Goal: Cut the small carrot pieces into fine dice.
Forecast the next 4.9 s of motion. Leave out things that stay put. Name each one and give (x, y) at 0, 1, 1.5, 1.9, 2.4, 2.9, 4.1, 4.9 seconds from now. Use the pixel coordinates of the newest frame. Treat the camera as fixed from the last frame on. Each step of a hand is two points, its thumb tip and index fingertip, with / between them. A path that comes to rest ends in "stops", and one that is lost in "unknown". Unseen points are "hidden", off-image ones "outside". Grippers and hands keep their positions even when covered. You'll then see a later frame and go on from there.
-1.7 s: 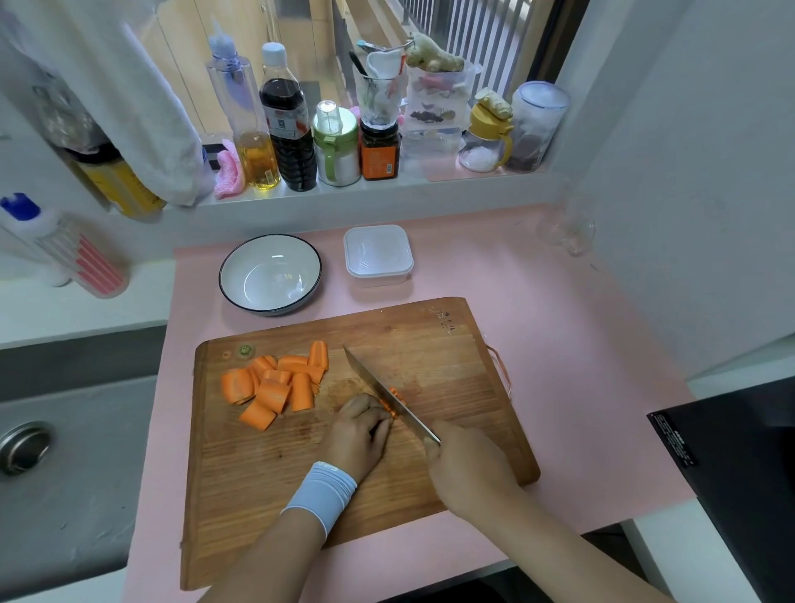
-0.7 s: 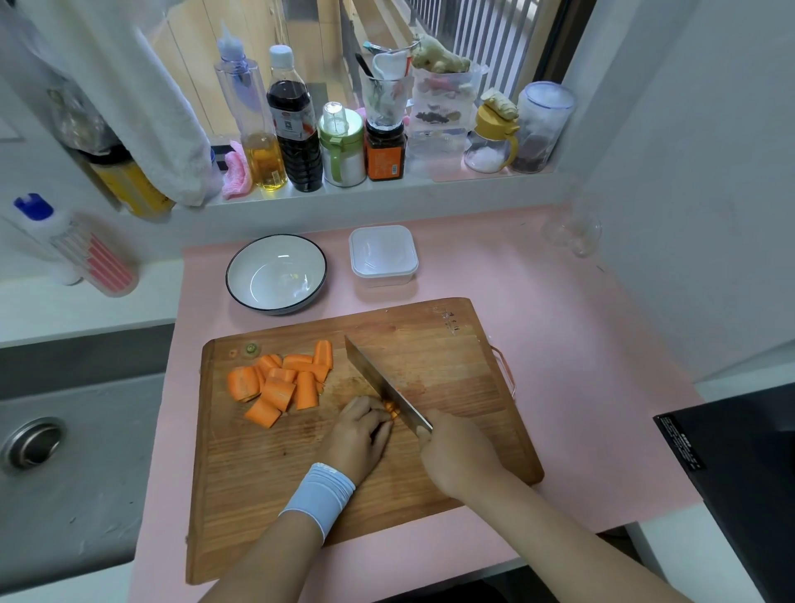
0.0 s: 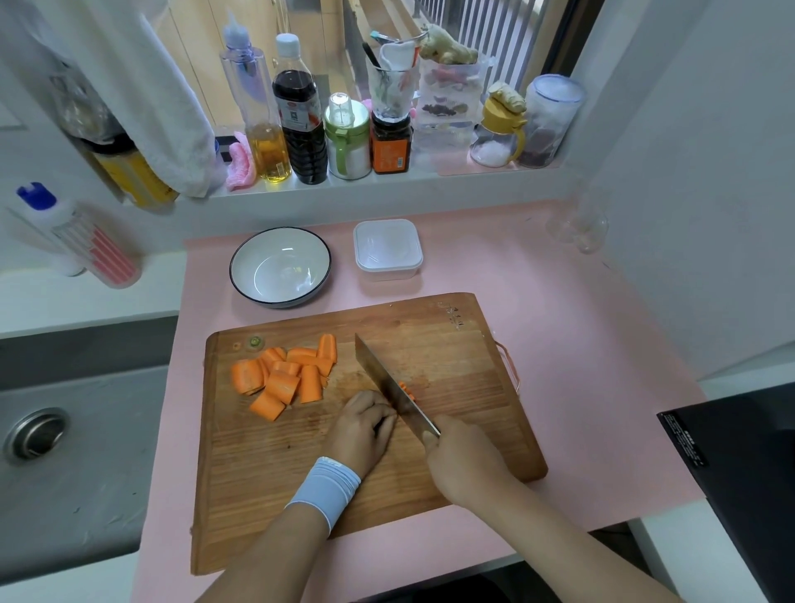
cleaver with dark handle: (402, 398) (401, 401) (394, 394) (393, 393) (398, 402) (396, 405) (430, 378) (405, 394)
bunch of carrot sticks and dice: (406, 394) (403, 394) (403, 394) (401, 398) (399, 399) (398, 394) (438, 344) (438, 344)
left hand: (391, 415)/(394, 414) (390, 416)/(391, 420) (389, 420)/(391, 420) (382, 423)/(382, 418) (384, 420)/(386, 419) (382, 420)/(383, 418) (347, 370)/(355, 365) (300, 361)/(316, 348)
right hand: (426, 426)/(429, 441) (426, 431)/(432, 447) (416, 425)/(419, 436) (416, 423)/(414, 430) (425, 436)/(425, 445) (423, 439)/(428, 450) (454, 390)/(461, 395) (451, 404)/(452, 403)

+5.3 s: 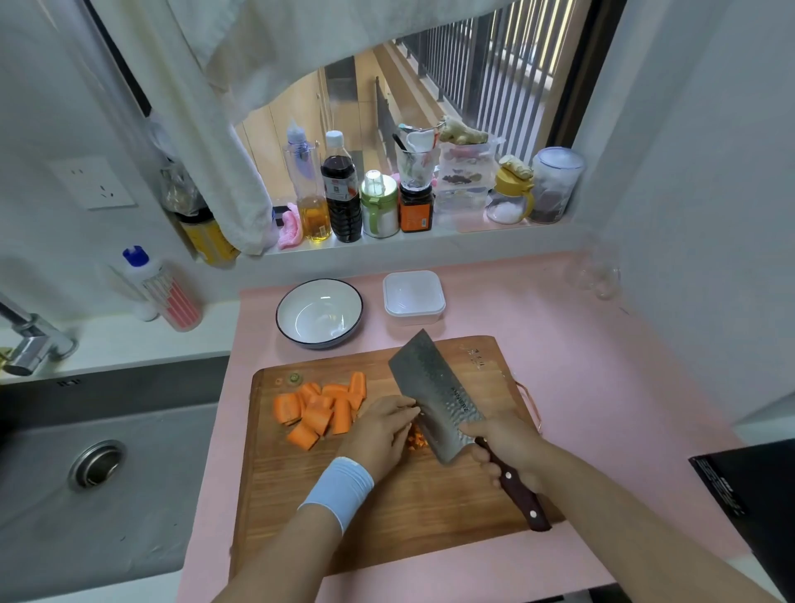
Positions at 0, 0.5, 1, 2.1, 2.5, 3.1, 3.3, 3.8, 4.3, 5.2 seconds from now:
cleaver with dark handle: (447, 413) (438, 451) (467, 386) (440, 386) (440, 388) (435, 403) stops
tapered carrot slab: (358, 385) (358, 385) (358, 385) (358, 385) (424, 428) (433, 421) stops
left hand: (407, 422)/(418, 413) (348, 421)/(363, 409) (367, 394)/(365, 366) (371, 431)/(386, 401) (416, 430)/(421, 423) (431, 428)/(431, 427) stops
right hand: (460, 425)/(459, 434) (461, 463)/(458, 467) (487, 397)/(492, 409) (459, 399)/(468, 411) (457, 403)/(458, 410) (458, 413)/(465, 433) (458, 415)/(463, 435) (457, 421)/(455, 427) (458, 420)/(458, 428) (459, 428)/(459, 437)

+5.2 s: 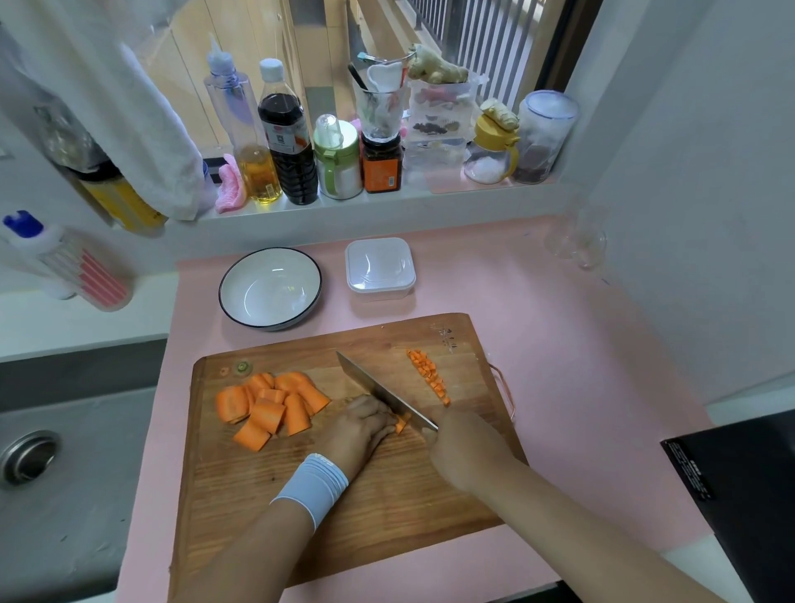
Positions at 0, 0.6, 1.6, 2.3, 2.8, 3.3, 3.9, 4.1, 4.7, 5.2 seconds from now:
cleaver with dark handle: (397, 402) (392, 399) (388, 397) (396, 407) (394, 399) (395, 399) (412, 394) (408, 391) (401, 403) (397, 412)
left hand: (396, 420)/(397, 420) (394, 421)/(396, 424) (394, 421)/(395, 423) (391, 422)/(391, 423) (392, 422)/(392, 424) (386, 424)/(390, 420) (390, 427)/(391, 404) (393, 442)/(382, 416) (392, 436)/(391, 440) (388, 438)/(387, 444)
right hand: (426, 428)/(426, 437) (417, 424)/(419, 434) (411, 424)/(412, 426) (419, 432)/(418, 431) (416, 424)/(414, 426) (417, 423)/(417, 431) (439, 414)/(448, 410) (432, 416)/(440, 421) (425, 430)/(428, 433) (421, 441)/(428, 445)

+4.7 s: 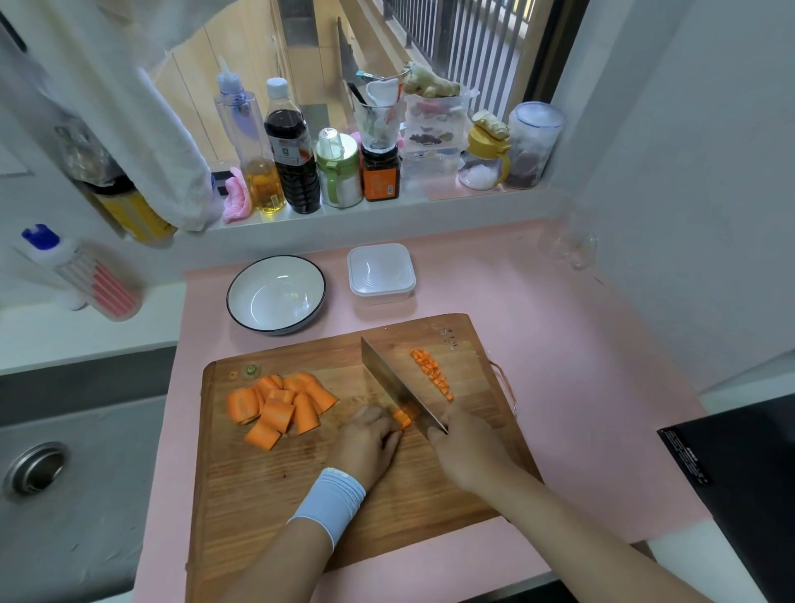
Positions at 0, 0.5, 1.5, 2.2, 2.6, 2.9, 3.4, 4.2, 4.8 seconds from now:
cleaver with dark handle: (407, 397) (404, 405) (397, 399) (389, 392) (390, 393) (393, 404) (396, 409) stops
tapered carrot slab: (402, 418) (399, 417) (396, 419) (396, 421) (396, 422) (395, 421) (391, 424) stops
left hand: (399, 430)/(398, 435) (395, 433)/(395, 439) (395, 434)/(394, 440) (395, 438)/(396, 437) (393, 440)/(394, 437) (391, 440)/(394, 441) (390, 440)/(393, 441) (392, 439)/(392, 441) (385, 439)/(385, 439)
right hand: (431, 422)/(434, 425) (428, 432)/(434, 436) (422, 429)/(425, 430) (414, 423)/(417, 428) (412, 420)/(416, 426) (420, 437)/(425, 434) (417, 440)/(425, 446) stops

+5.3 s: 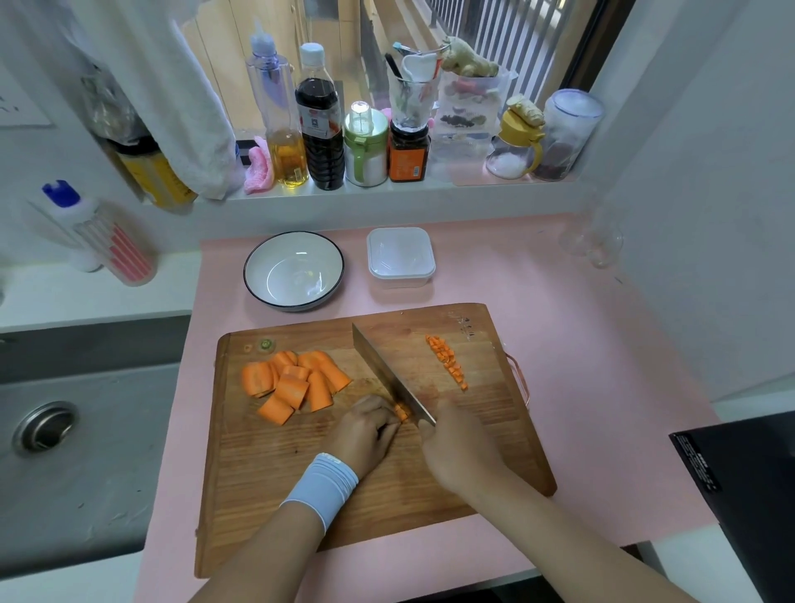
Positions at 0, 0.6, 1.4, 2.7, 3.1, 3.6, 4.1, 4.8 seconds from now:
cleaver with dark handle: (399, 385) (401, 395) (398, 391) (395, 393) (400, 404) (392, 394) (439, 357) (438, 408)
tapered carrot slab: (401, 412) (402, 411) (398, 415) (408, 399) (406, 398) (407, 396) (419, 393) (438, 381)
left hand: (396, 422)/(398, 427) (395, 421)/(395, 428) (393, 420)/(392, 426) (392, 422)/(390, 426) (395, 420)/(389, 426) (392, 418)/(390, 423) (403, 376)/(406, 376) (415, 383)/(439, 375)
right hand: (421, 415)/(427, 421) (423, 427)/(429, 436) (418, 419)/(424, 428) (415, 423)/(425, 430) (420, 435)/(429, 442) (413, 423)/(421, 432) (460, 381)/(465, 388) (485, 437)/(475, 415)

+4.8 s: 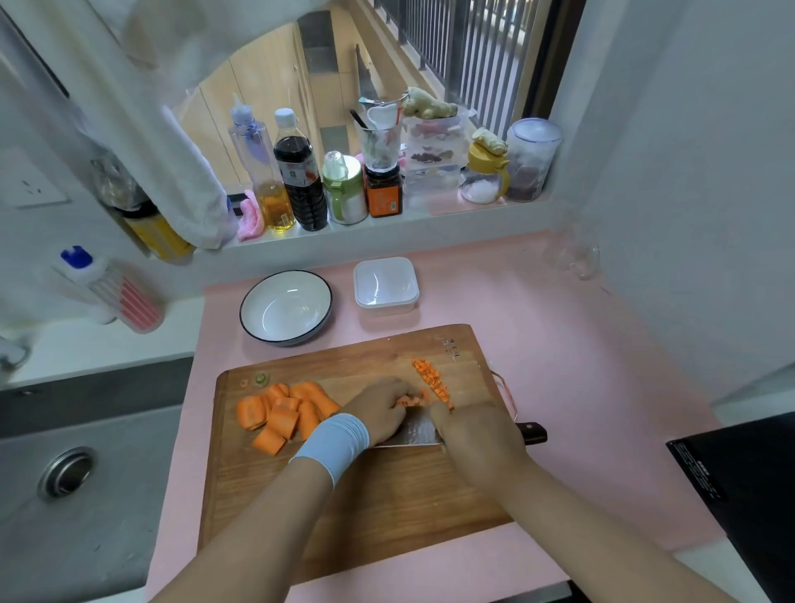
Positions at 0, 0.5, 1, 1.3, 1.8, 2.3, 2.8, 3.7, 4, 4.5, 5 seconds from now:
cleaver with dark handle: (420, 429) (406, 418) (412, 412) (419, 391) (399, 400) (398, 398) (395, 396) (393, 402) (388, 391) (390, 398) (391, 405)
oblong carrot slab: (324, 403) (329, 404) (334, 405) (337, 406) (371, 421) (388, 437) (400, 426) stops
left hand: (397, 406)/(421, 396) (315, 373)/(329, 360) (325, 441)/(339, 409) (329, 419)/(336, 407) (366, 421)/(369, 400) (379, 435)/(393, 424) (392, 424)/(398, 426) stops
right hand: (468, 455)/(455, 433) (434, 426)/(433, 419) (428, 430)/(427, 434) (435, 409)/(432, 419) (418, 421)/(419, 431) (417, 418)/(417, 429) (414, 413)/(409, 420) (415, 427)/(412, 435) (408, 416)/(405, 422) (410, 423)/(413, 431) (414, 429)/(416, 435)

